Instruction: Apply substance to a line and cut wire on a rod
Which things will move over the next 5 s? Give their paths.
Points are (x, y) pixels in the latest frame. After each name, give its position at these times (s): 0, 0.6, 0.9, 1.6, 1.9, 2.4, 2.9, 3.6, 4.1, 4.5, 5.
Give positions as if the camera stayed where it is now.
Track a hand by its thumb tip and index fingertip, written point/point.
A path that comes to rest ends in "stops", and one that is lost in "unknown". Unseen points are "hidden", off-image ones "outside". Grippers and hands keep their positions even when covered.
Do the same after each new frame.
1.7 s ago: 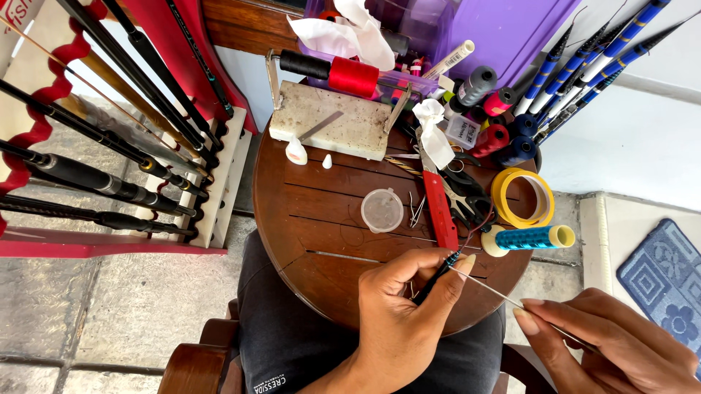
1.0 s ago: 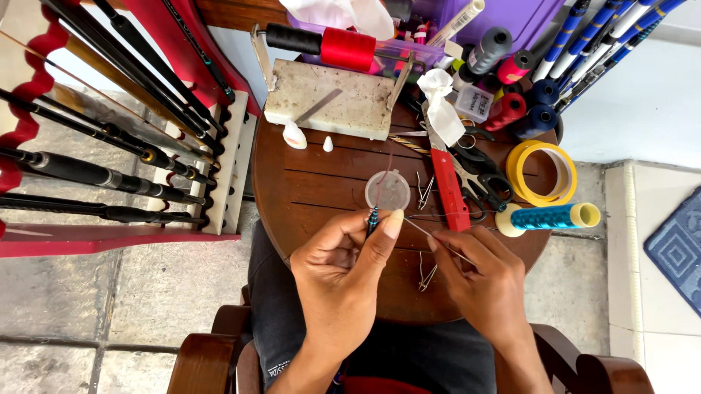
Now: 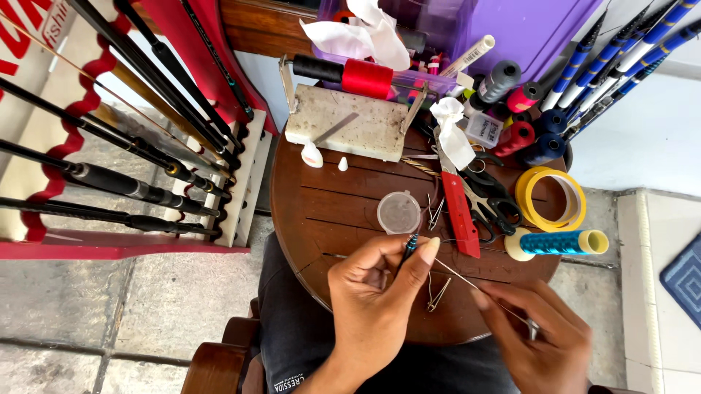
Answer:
black fishing rod with blue-wrapped tip: (407, 253) (454, 279) (459, 281) (460, 281) (446, 264) (533, 340) (515, 324) (454, 258) (484, 264) (484, 279) (478, 293)
thin applicator stick: (482, 291) (542, 334) (547, 333) (549, 330) (533, 323) (397, 235) (366, 162) (373, 177) stops
gold nail clipper: (436, 294) (436, 294) (436, 294) (436, 294) (436, 294) hidden hidden hidden hidden (516, 336) (575, 316)
left hand: (432, 250)/(428, 242) (470, 287)/(454, 254) (478, 289)/(456, 254) (477, 288)/(457, 251) (461, 277)/(442, 240) (557, 347)/(540, 294) (536, 328)/(525, 279) (467, 275)/(452, 233) (487, 274)/(482, 247) (494, 291)/(487, 250) (513, 304)/(511, 298)
right hand: (475, 296)/(482, 288) (542, 336)/(546, 325) (541, 338)/(554, 326) (537, 333)/(553, 322) (529, 327)/(543, 327) (398, 244)/(403, 252) (362, 174)/(374, 182) (429, 293)/(442, 295) (434, 299)/(450, 300) (513, 347)/(508, 348) (579, 348)/(643, 303)

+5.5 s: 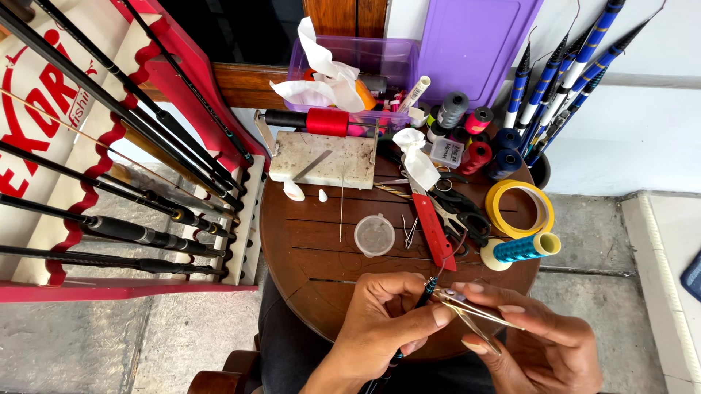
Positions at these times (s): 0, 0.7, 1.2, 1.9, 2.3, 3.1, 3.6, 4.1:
black fishing rod with blue-wrapped tip: (424, 299) (424, 302) (426, 302) (401, 286) (410, 296) (412, 297) (427, 283) (437, 311)
gold nail clipper: (471, 312) (470, 316) (474, 315) (434, 308) (434, 322) (434, 322) (434, 322) hidden
left hand: (452, 311)/(443, 315) (454, 318)/(443, 320) (455, 315)/(445, 323) (434, 287)/(434, 285) (447, 297)/(447, 292) (448, 299)/(448, 299) (441, 292)/(450, 260) (428, 285)/(437, 228)
right hand: (476, 348)/(518, 319) (476, 353)/(516, 326) (480, 348)/(518, 326) (419, 310)/(429, 304) (466, 315)/(467, 302) (458, 316)/(449, 274) (472, 308)/(470, 299) (454, 313)/(444, 300)

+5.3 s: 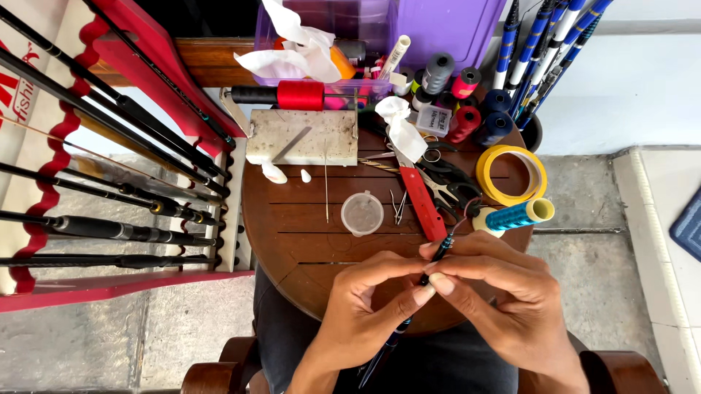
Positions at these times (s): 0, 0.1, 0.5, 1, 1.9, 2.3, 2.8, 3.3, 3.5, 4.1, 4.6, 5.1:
black fishing rod with blue-wrapped tip: (425, 278) (425, 278) (430, 275) (421, 283) (413, 292) (412, 293) (413, 292) (413, 291) (416, 286) (425, 288) (417, 284) (410, 270)
left hand: (429, 295)/(435, 267) (430, 292)/(436, 268) (439, 293)/(432, 259) (432, 291)/(416, 251) (425, 284)/(414, 266) (425, 282)/(415, 269) (426, 282)/(418, 265) (426, 285)/(417, 262) (426, 287)/(417, 262) (431, 303)/(425, 274) (429, 297)/(420, 269) (426, 285)/(414, 256)
right hand: (438, 282)/(429, 270) (439, 282)/(430, 273) (447, 267)/(444, 260) (451, 294)/(447, 285) (448, 298)/(447, 296) (447, 293)/(444, 292) (448, 289)/(446, 289) (449, 291)/(446, 288) (456, 289)/(453, 288) (457, 281)/(453, 281) (434, 293)/(434, 288) (435, 294)/(425, 291)

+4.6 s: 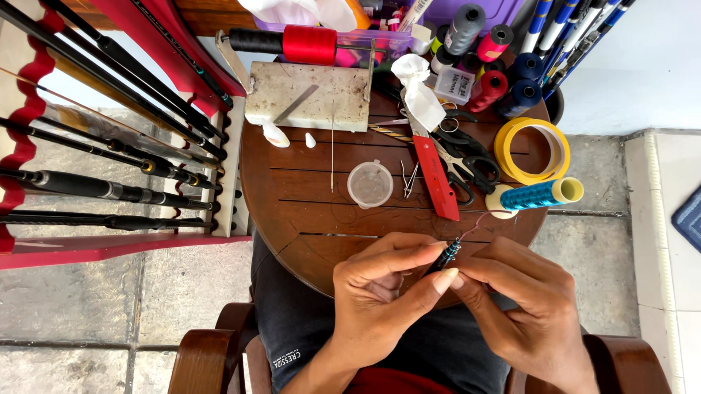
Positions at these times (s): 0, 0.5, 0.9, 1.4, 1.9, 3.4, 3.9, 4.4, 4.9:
black fishing rod with blue-wrapped tip: (436, 266) (429, 250) (424, 243) (424, 245) (427, 268) (440, 263) (446, 263) (437, 263) (386, 242)
thin applicator stick: (332, 152) (332, 152) (332, 152) (332, 152) (332, 152) (397, 200) (397, 202) (399, 203) (511, 247)
left hand: (448, 280)/(441, 250) (445, 267)/(434, 235) (440, 256)/(428, 228) (437, 258)/(427, 227) (445, 272)/(436, 247) (454, 259)/(452, 234) (460, 263)/(455, 233) (454, 260)/(449, 234) (407, 243)/(396, 221)
right hand: (452, 276)/(452, 270) (453, 276)/(442, 273) (453, 272)/(452, 250) (455, 259)/(446, 244) (457, 190)/(448, 184) (387, 207)/(388, 200) (396, 205)/(395, 202) (397, 208)/(396, 204) (506, 253)/(521, 244)

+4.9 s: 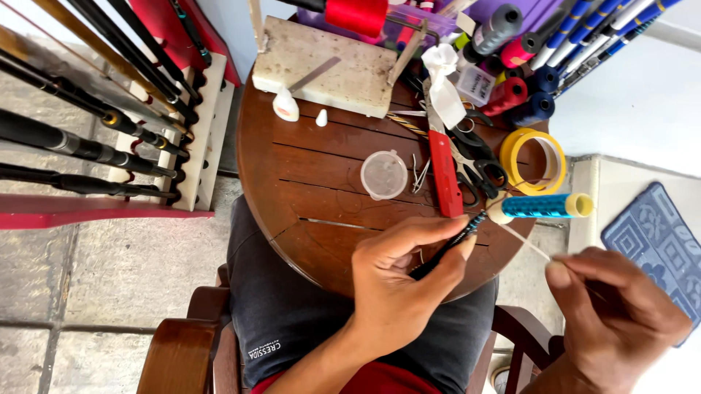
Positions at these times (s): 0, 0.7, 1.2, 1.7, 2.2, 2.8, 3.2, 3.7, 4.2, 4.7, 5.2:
black fishing rod with blue-wrapped tip: (451, 243) (460, 252) (455, 247) (498, 314) (486, 317) (469, 287) (440, 242) (472, 255) (475, 262) (463, 264) (464, 265)
thin applicator stick: (543, 255) (545, 283) (578, 282) (467, 136) (345, 136) stops
gold nail clipper: (421, 257) (421, 257) (421, 257) (421, 257) (421, 257) (421, 257) (444, 262) (492, 273) (592, 297) (522, 255) (515, 263)
left hand: (473, 245)/(468, 222) (478, 254)/(475, 229) (474, 251)/(469, 225) (522, 306)/(524, 290) (515, 306)/(518, 292) (484, 290)/(488, 263) (460, 247)/(453, 221) (493, 264)/(475, 226) (496, 267)/(485, 235) (486, 267)/(484, 241) (487, 265)/(485, 242)
right hand: (546, 262)/(563, 254) (542, 285)/(566, 277) (591, 291)/(602, 292) (463, 155)/(468, 158) (337, 122)/(346, 136) (381, 103)/(389, 127) (536, 247)/(530, 250) (442, 269)/(440, 259) (628, 330)/(630, 252) (540, 283)/(513, 217) (532, 291)/(503, 227)

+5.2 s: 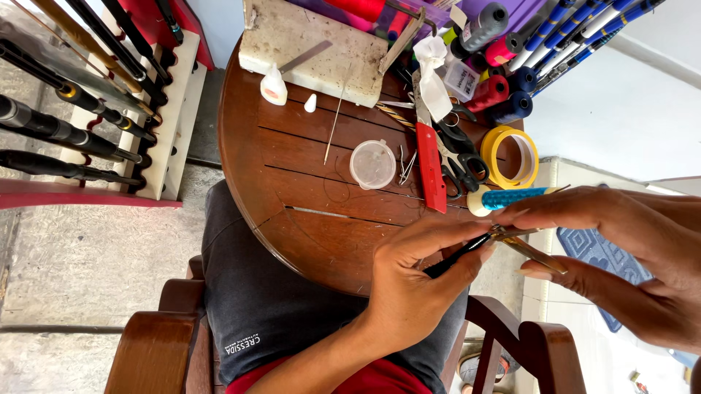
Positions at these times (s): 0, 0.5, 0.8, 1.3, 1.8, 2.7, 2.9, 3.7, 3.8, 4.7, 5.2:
black fishing rod with blue-wrapped tip: (464, 250) (463, 249) (464, 249) (463, 250) (474, 242) (488, 252) (489, 252) (485, 249) (480, 251) (466, 252) (469, 253)
gold nail clipper: (524, 244) (525, 240) (531, 242) (525, 233) (605, 246) (590, 262) (585, 267) (569, 269) (561, 267) (533, 259) (540, 259)
left hand: (487, 249)/(487, 226) (483, 248)/(483, 225) (485, 248)/(485, 225) (487, 249)/(487, 221) (482, 254)/(481, 220) (481, 266)/(489, 241) (482, 267)/(489, 242) (492, 265)/(497, 231) (491, 264)/(492, 224) (482, 258)/(475, 214) (483, 259)/(477, 215)
right hand: (534, 272)/(508, 211) (553, 256)/(527, 214) (564, 261)/(532, 264) (536, 258)/(521, 207) (552, 296)/(592, 243) (591, 301)/(627, 250) (580, 304)/(623, 252) (588, 303)/(603, 246) (600, 302)/(583, 247) (567, 298)/(549, 242) (595, 292)/(557, 248)

